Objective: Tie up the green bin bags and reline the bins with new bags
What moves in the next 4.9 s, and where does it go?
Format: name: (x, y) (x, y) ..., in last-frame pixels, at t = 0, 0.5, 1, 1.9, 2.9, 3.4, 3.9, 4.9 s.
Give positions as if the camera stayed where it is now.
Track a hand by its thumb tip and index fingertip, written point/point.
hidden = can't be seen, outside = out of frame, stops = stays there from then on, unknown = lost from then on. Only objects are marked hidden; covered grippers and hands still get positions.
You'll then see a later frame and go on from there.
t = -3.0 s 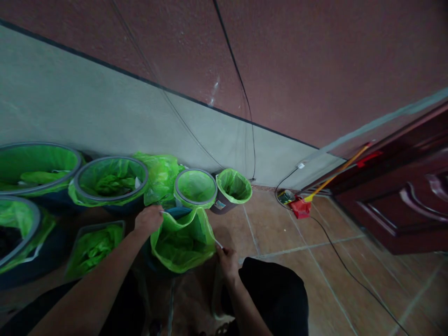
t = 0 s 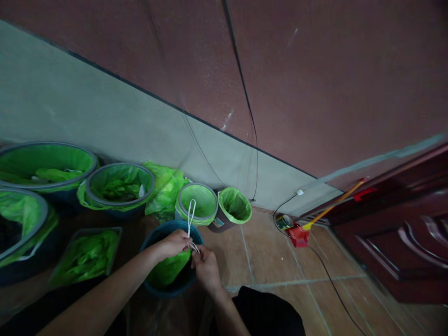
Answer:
filled green drawstring bin bag: (170, 267) (174, 270) (177, 273) (174, 269) (177, 268) (170, 267) (168, 266) (169, 272)
left hand: (195, 241)/(189, 251) (190, 251)/(192, 259) unknown
right hand: (191, 250)/(188, 254) (202, 249)/(199, 248) (193, 249)/(192, 248) (214, 237)/(210, 239) (198, 244)/(197, 256) (202, 241)/(201, 247) (198, 242)/(197, 246) (195, 251)/(191, 248)

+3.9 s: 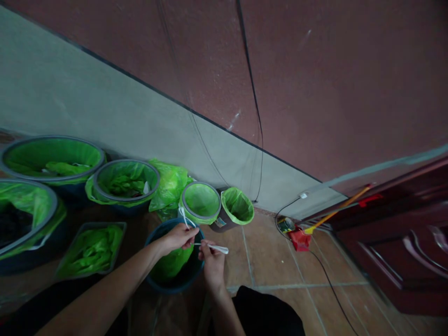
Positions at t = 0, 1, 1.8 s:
left hand: (203, 232)/(194, 243) (201, 244)/(196, 256) (194, 239)/(201, 241)
right hand: (202, 240)/(200, 245) (199, 250)/(194, 246) (201, 245)/(197, 245)

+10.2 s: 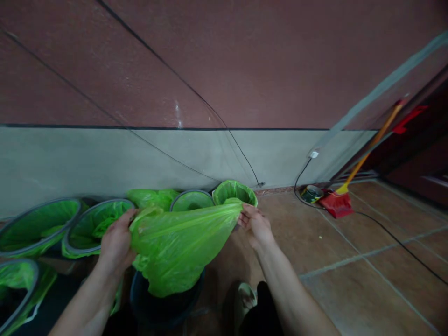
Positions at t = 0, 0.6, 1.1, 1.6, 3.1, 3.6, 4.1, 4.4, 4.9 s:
empty green bin bag: (181, 245) (178, 254) (172, 242) (195, 234) (177, 266) (193, 252) (197, 278) (197, 288) (186, 312)
right hand: (242, 205)/(245, 209) (247, 196)/(242, 202) (234, 205)/(236, 204) (264, 198)/(268, 202) (202, 242)/(187, 227) (226, 218)/(217, 213) (205, 229)/(200, 231) (222, 223)/(212, 214) (190, 249)/(188, 244)

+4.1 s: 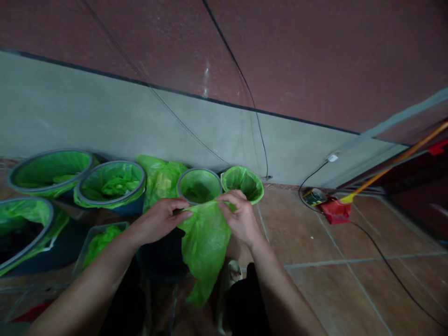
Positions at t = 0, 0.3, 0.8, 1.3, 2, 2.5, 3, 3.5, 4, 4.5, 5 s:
empty green bin bag: (206, 245) (206, 253) (196, 270) (208, 261) (198, 253) (193, 253) (189, 249) (192, 242) (209, 248) hidden (212, 256)
left hand: (193, 214)/(192, 221) (193, 211)/(194, 220) (198, 220)/(195, 229) (178, 208)/(182, 216) (195, 210)/(193, 220) (184, 215)/(176, 223) (145, 197)/(150, 195) (149, 196)/(154, 189) (153, 194)/(155, 193) (128, 112)/(85, 118) (139, 229)/(139, 222)
right hand: (220, 203)/(214, 204) (235, 201)/(227, 191) (204, 218)/(202, 213) (244, 200)/(243, 195) (217, 208)/(213, 193) (245, 205)/(244, 210) (245, 208)/(246, 214) (271, 207)/(268, 208) (273, 199)/(270, 198) unknown

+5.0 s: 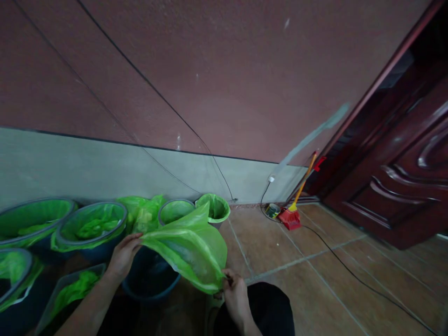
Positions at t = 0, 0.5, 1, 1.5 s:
empty green bin bag: (193, 247) (167, 263) (205, 280) (220, 299)
left hand: (141, 239)/(141, 235) (105, 240)/(103, 238) (191, 256)/(202, 264) (206, 293)/(204, 291)
right hand: (222, 274)/(218, 276) (201, 325)/(191, 323) outside outside

